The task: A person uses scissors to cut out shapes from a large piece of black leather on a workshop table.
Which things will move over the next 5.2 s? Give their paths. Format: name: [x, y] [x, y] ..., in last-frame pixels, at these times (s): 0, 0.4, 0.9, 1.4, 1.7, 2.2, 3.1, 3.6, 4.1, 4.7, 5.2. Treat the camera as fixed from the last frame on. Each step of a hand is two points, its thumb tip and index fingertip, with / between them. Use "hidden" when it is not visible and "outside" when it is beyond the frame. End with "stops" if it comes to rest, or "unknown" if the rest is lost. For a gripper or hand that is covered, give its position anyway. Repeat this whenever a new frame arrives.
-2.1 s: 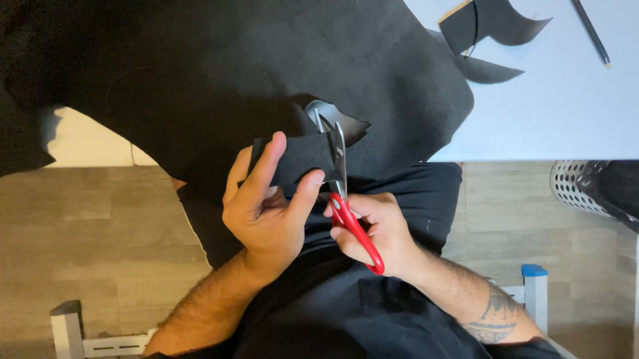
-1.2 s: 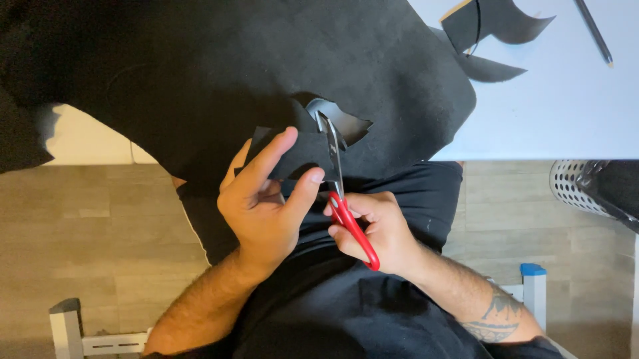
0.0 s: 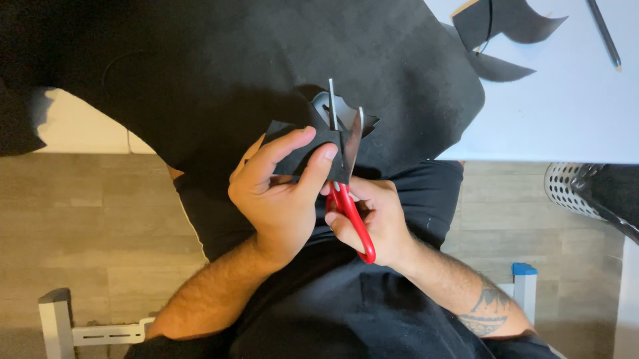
red-handled scissors: [342, 185] [341, 187] [338, 187] [342, 187] [347, 180] [462, 187] outside [595, 157] [481, 187] [506, 93] [453, 85]
large black leather sheet: [250, 66] [250, 66] [250, 66] [250, 66] [250, 66] [250, 66] [250, 66] [250, 66] [275, 51] [241, 47] [236, 17]
small tapered black leather piece: [305, 153] [304, 154] [302, 156] [303, 158] [302, 159] [320, 171] [604, 64] stops
curved black leather scrap: [345, 114] [345, 114] [345, 114] [345, 114] [345, 114] [345, 114] [355, 125] [446, 67] outside stops
left hand: [326, 143]/[308, 133] [324, 145]/[307, 132] [321, 148]/[303, 134] [323, 150]/[306, 136] [321, 150]/[303, 137] [308, 164]/[267, 103] [352, 149]/[348, 121] unknown
right hand: [329, 214]/[324, 199] [331, 213]/[326, 204] [328, 216]/[321, 205] [332, 207]/[326, 199] [333, 206]/[330, 204] [396, 219]/[417, 185] outside [532, 158]/[558, 151] [442, 203]/[457, 176] [452, 130]/[498, 87] [421, 130]/[438, 95]

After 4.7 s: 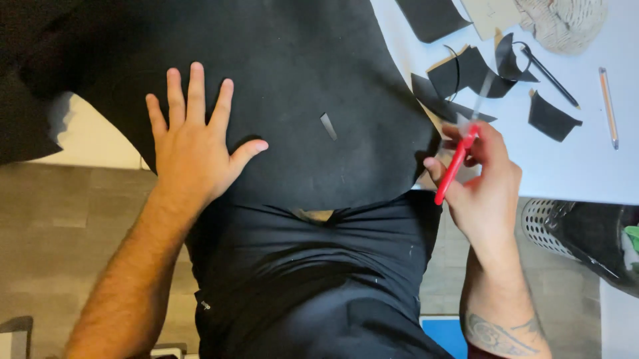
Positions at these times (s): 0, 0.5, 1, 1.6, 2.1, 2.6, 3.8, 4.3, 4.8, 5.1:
red-handled scissors: [469, 135] [426, 126] [416, 145] [384, 235] [369, 229] [359, 190] [365, 191] [367, 190] [362, 206] [342, 238]
large black leather sheet: [250, 85] [253, 62] [264, 69] [259, 76] [264, 75] [261, 80] [255, 91] [256, 94] [237, 111] [223, 126]
right hand: [426, 163]/[463, 130] [400, 162]/[414, 133] [407, 172]/[415, 146] [372, 268]/[363, 245] [357, 257]/[351, 246] [342, 211]/[340, 221] [349, 218]/[347, 217] [350, 215]/[351, 223] [347, 235]/[338, 231] [335, 265]/[329, 263]

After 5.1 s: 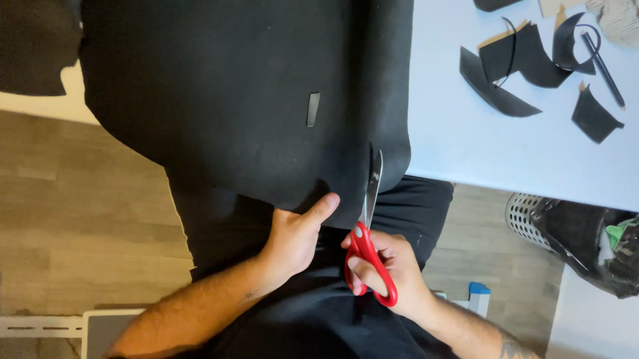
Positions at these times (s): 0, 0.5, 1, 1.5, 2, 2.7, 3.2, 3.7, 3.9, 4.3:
red-handled scissors: [362, 228] [394, 230] [390, 220] [385, 216] [388, 218] [389, 219] [376, 213] [382, 217] stops
large black leather sheet: [250, 90] [243, 120] [235, 122] [235, 122] [239, 123] stops
left hand: [332, 197]/[323, 189] [334, 212]/[320, 191] [322, 210]/[314, 200] [322, 211]/[315, 201] [323, 213]/[319, 206] [309, 203]/[291, 175] [311, 207]/[295, 182] [313, 209]/[298, 185] [313, 209]/[295, 185] [307, 207]/[292, 187]
right hand: [353, 257]/[346, 254] [400, 262]/[415, 257] [393, 250]/[385, 236] [391, 245]/[389, 231] [397, 250]/[394, 233] [401, 249]/[411, 241] [392, 246]/[395, 232] [399, 239]/[404, 231] [401, 243]/[413, 232] [396, 244]/[393, 236]

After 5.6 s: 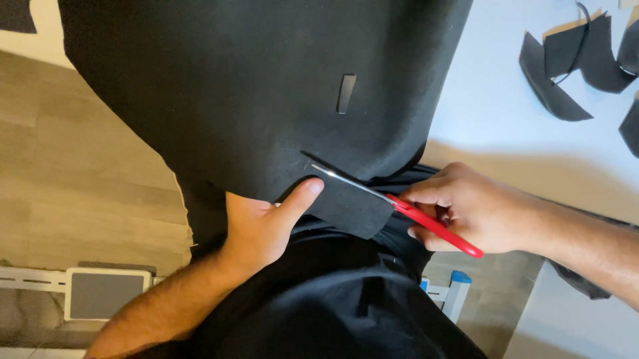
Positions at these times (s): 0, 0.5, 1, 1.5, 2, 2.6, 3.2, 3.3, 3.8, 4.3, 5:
red-handled scissors: [393, 202] [384, 199] [384, 197] [375, 194] [373, 193] [363, 189] [369, 191] [377, 188] [481, 277] [420, 272] [414, 277]
large black leather sheet: [262, 92] [265, 95] [262, 93] [264, 92] [265, 88] [271, 84] [274, 80] [281, 77] outside outside outside
left hand: [314, 180]/[289, 142] [320, 187]/[297, 154] [320, 187]/[296, 154] [323, 190]/[303, 161] [325, 192]/[305, 165] [330, 193]/[309, 156] [330, 196]/[312, 161] [333, 194]/[317, 166] [386, 181]/[383, 186] [331, 170]/[348, 185] [355, 172]/[350, 207]
right hand: [408, 235]/[404, 225] [405, 231]/[394, 222] [409, 229]/[398, 218] [412, 230]/[394, 221] [408, 225]/[412, 216] [403, 228]/[412, 211] [402, 226]/[409, 215] [410, 232]/[409, 215] [477, 318]/[455, 288] [408, 304]/[392, 275] [415, 308]/[410, 301]

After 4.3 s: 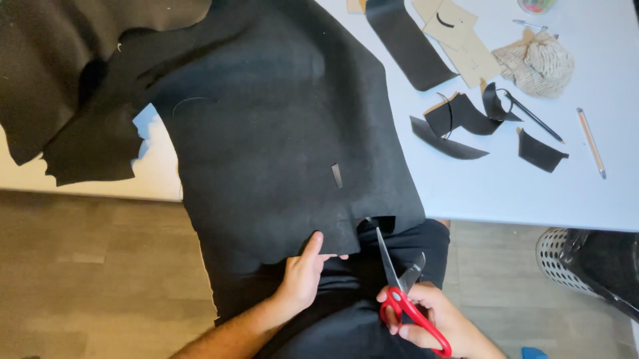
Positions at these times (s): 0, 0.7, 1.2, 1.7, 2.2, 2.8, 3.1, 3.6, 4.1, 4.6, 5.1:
red-handled scissors: [398, 294] [407, 309] [395, 293] [387, 289] [402, 293] [381, 266] [377, 265] [377, 258] [373, 258] [374, 250] [370, 250]
large black leather sheet: [275, 130] [281, 127] [289, 123] [287, 115] [297, 123] [292, 124] [291, 126] [291, 126] [292, 127] [282, 125] [283, 124]
left hand: [319, 232]/[337, 242] [337, 229]/[338, 256] [341, 270]/[337, 266] [344, 212]/[363, 205] [366, 230]/[370, 224] [367, 232]/[372, 232] [367, 230]/[370, 235] [368, 233]/[371, 239] [369, 234]/[371, 242] [356, 270]/[349, 263] [383, 246]/[362, 248]
right hand: [393, 324]/[378, 304] [415, 339]/[409, 332] [398, 320]/[403, 319] [385, 311]/[398, 311] [396, 324]/[391, 314] [374, 296]/[375, 299] [368, 290]/[369, 296] [369, 288]/[370, 290] [365, 285]/[368, 290] [363, 275]/[365, 285] [365, 272]/[361, 279]

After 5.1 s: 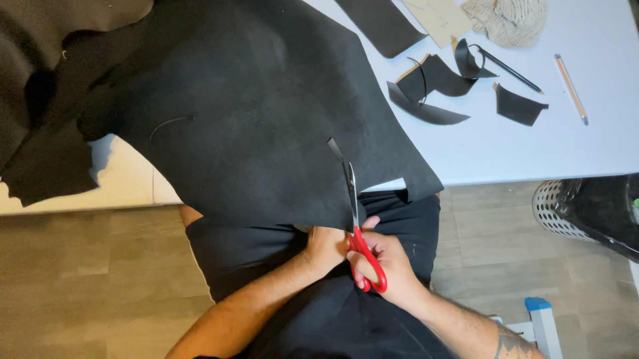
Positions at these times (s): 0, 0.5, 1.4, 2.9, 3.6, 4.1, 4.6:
red-handled scissors: [356, 233] [354, 235] [360, 256] [422, 202] [459, 182] [428, 184] [449, 194]
rectangular black leather piece: hidden hidden [377, 224] [363, 233] [388, 205] [348, 186] [336, 184]
left hand: [372, 227]/[351, 231] [376, 212]/[357, 192] [376, 247]/[373, 246] unknown
right hand: [354, 255]/[350, 263] [346, 256]/[339, 259] [358, 277]/[347, 282] [384, 241]/[387, 205] [409, 215]/[419, 179] [379, 214]/[395, 178] [404, 219]/[414, 183]

